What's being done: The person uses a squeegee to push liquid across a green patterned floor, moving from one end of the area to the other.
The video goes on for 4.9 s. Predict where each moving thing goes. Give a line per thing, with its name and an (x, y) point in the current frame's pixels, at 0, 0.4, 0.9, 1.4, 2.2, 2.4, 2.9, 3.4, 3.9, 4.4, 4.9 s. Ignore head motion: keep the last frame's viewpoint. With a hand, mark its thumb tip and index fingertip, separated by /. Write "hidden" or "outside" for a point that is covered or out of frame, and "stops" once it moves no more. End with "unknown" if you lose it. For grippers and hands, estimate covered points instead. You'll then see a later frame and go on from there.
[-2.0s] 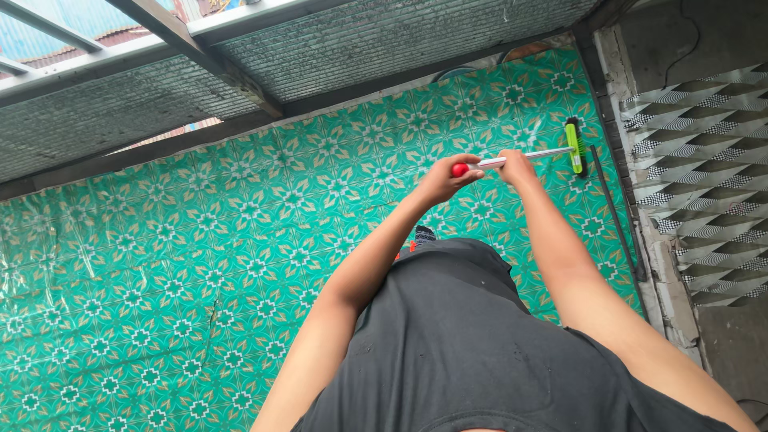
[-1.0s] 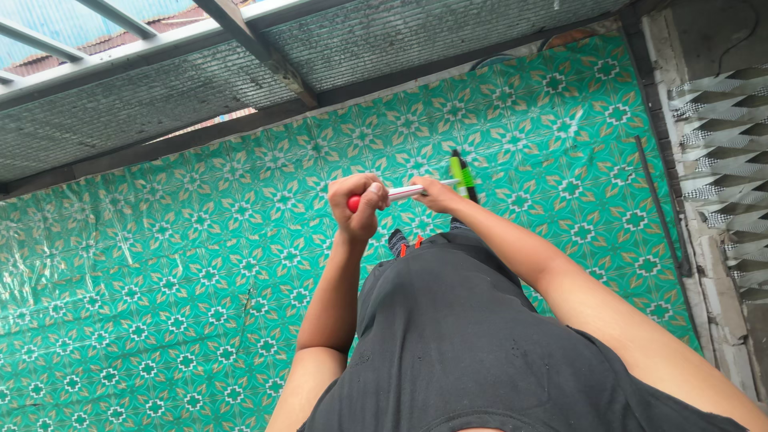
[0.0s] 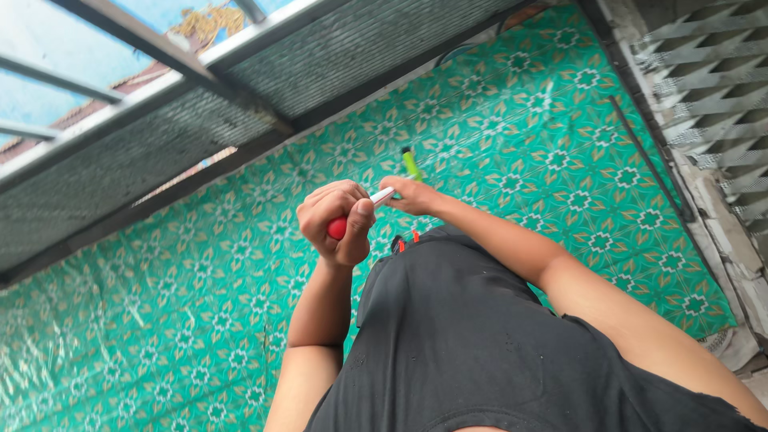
green squeegee broom with white handle and red tip: (383, 196) (489, 120) (529, 99) (434, 139) (319, 196) (339, 187) (425, 148) (341, 199) (229, 268) (206, 286) (354, 230)
left hand: (371, 194)/(362, 218) (472, 122)/(467, 137) (507, 115)/(509, 120) (406, 140)/(412, 150) (272, 188)/(272, 214) (274, 194)/(282, 215) (378, 160)/(387, 170) (290, 204)/(299, 219) (176, 265)/(181, 286) (162, 310)/(158, 326) (288, 281)/(277, 287)
right hand: (384, 206)/(385, 197) (477, 132)/(477, 118) (509, 111)/(507, 102) (428, 156)/(423, 138) (332, 204)/(331, 196) (358, 190)/(357, 181) (422, 156)/(424, 149) (355, 206)/(353, 202) (236, 267)/(235, 265) (221, 273)/(234, 275) (378, 220)/(377, 218)

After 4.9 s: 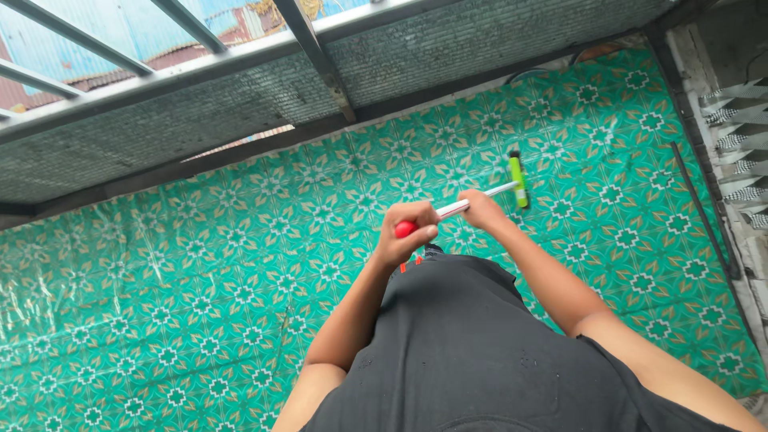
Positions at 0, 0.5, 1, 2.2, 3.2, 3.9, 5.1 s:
green squeegee broom with white handle and red tip: (463, 205) (418, 220) (291, 255) (407, 185) (196, 251) (183, 256) (249, 224)
left hand: (435, 231)/(418, 237) (384, 224)/(380, 241) (294, 254)/(282, 276) (349, 194)/(359, 203) (179, 232)/(184, 253) (107, 271)/(123, 283) (170, 238)/(179, 237)
right hand: (461, 207)/(460, 205) (414, 226)/(420, 222) (285, 263)/(288, 257) (414, 190)/(417, 188) (209, 256)/(214, 261) (221, 264)/(228, 262) (282, 227)/(282, 223)

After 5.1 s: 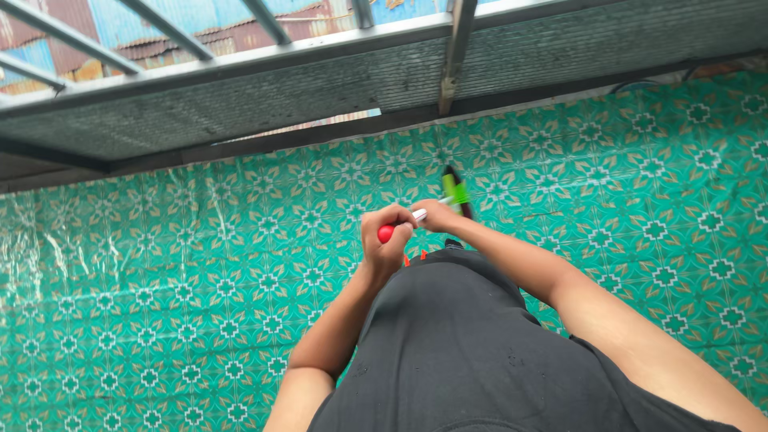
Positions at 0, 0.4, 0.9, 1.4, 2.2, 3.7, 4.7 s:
green squeegee broom with white handle and red tip: (421, 215) (353, 223) (345, 220) (439, 179) (330, 224) (441, 293) (210, 324)
left hand: (404, 225)/(411, 225) (395, 215)/(400, 214) (334, 232)/(339, 223) (399, 213)/(397, 214) (257, 245)/(284, 259) (375, 303)/(374, 320) (142, 354)/(150, 368)
right hand: (418, 220)/(417, 216) (353, 218)/(345, 217) (351, 219)/(349, 220) (432, 182)/(445, 175) (348, 228)/(354, 220) (436, 283)/(443, 282) (230, 310)/(234, 308)

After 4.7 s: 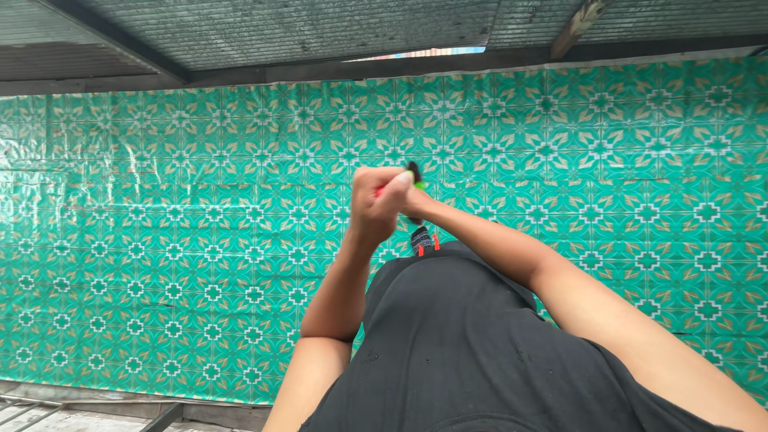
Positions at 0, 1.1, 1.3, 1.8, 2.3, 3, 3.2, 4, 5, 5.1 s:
green squeegee broom with white handle and red tip: (397, 192) (553, 234) (536, 235) (404, 227) (300, 223) (411, 206) (475, 190) (320, 179) (388, 145) (421, 139)
left hand: (402, 177)/(395, 200) (538, 241)/(539, 249) (515, 235)/(510, 255) (375, 232)/(370, 253) (325, 218)/(309, 237) (362, 236)/(349, 243) (422, 209)/(429, 209) (317, 166)/(318, 185) (333, 149)/(313, 159) (361, 142)/(342, 150)
right hand: (381, 198)/(379, 199) (532, 231)/(537, 231) (516, 237)/(522, 237) (400, 228)/(404, 224) (298, 224)/(298, 223) (418, 207)/(418, 205) (475, 196)/(476, 193) (316, 200)/(319, 197) (398, 167)/(408, 163) (427, 162)/(439, 158)

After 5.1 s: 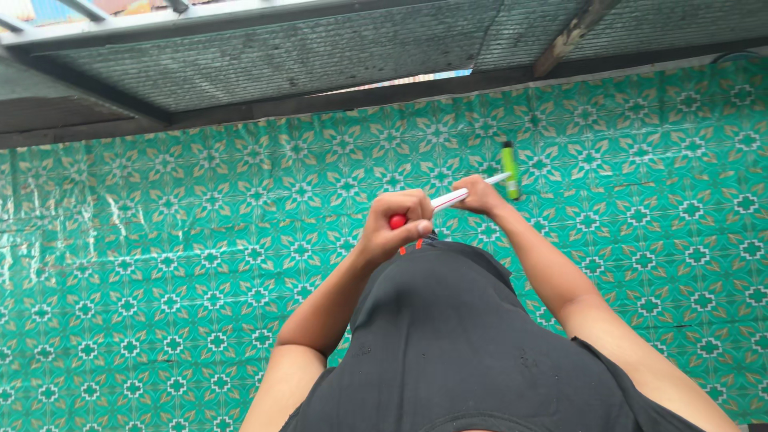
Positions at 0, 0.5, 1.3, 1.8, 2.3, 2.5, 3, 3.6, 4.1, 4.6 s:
green squeegee broom with white handle and red tip: (458, 196) (482, 175) (291, 207) (293, 207) (448, 162) (457, 162) (325, 165) (233, 179) (246, 149) (405, 122)
left hand: (431, 229)/(408, 236) (452, 168)/(450, 188) (336, 188)/(325, 203) (313, 239)/(301, 237) (401, 171)/(386, 174) (421, 171)/(408, 174) (284, 142)/(288, 159) (273, 161)/(269, 176) (277, 158)/(262, 163) (354, 103)/(353, 120)
right hand: (449, 205)/(461, 200) (467, 182)/(471, 178) (292, 222)/(290, 215) (314, 195)/(303, 201) (446, 172)/(451, 170) (448, 173)/(455, 169) (327, 180)/(328, 178) (252, 174)/(241, 180) (258, 163)/(259, 159) (413, 142)/(419, 143)

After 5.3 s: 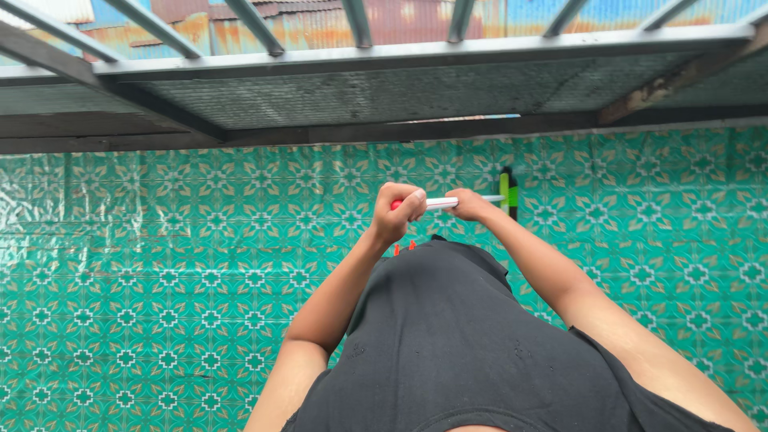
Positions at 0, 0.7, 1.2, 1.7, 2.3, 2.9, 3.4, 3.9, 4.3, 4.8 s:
green squeegee broom with white handle and red tip: (450, 203) (289, 224) (322, 237) (440, 199) (358, 201) (213, 263) (243, 318) (417, 317) (438, 333) (329, 356)
left hand: (419, 195)/(411, 217) (294, 226)/(276, 245) (280, 281)/(261, 278) (394, 248)/(386, 240) (319, 227)/(313, 242) (159, 290)/(153, 311) outside/(134, 429) (360, 356)/(366, 343) (396, 362)/(400, 365) (266, 428)/outside
right hand: (445, 208)/(449, 206) (299, 230)/(298, 227) (330, 238)/(332, 237) (439, 198)/(442, 197) (360, 195)/(370, 195) (238, 257)/(238, 255) (272, 291)/(290, 290) (427, 291)/(430, 290) (433, 311)/(434, 308) (337, 334)/(347, 327)

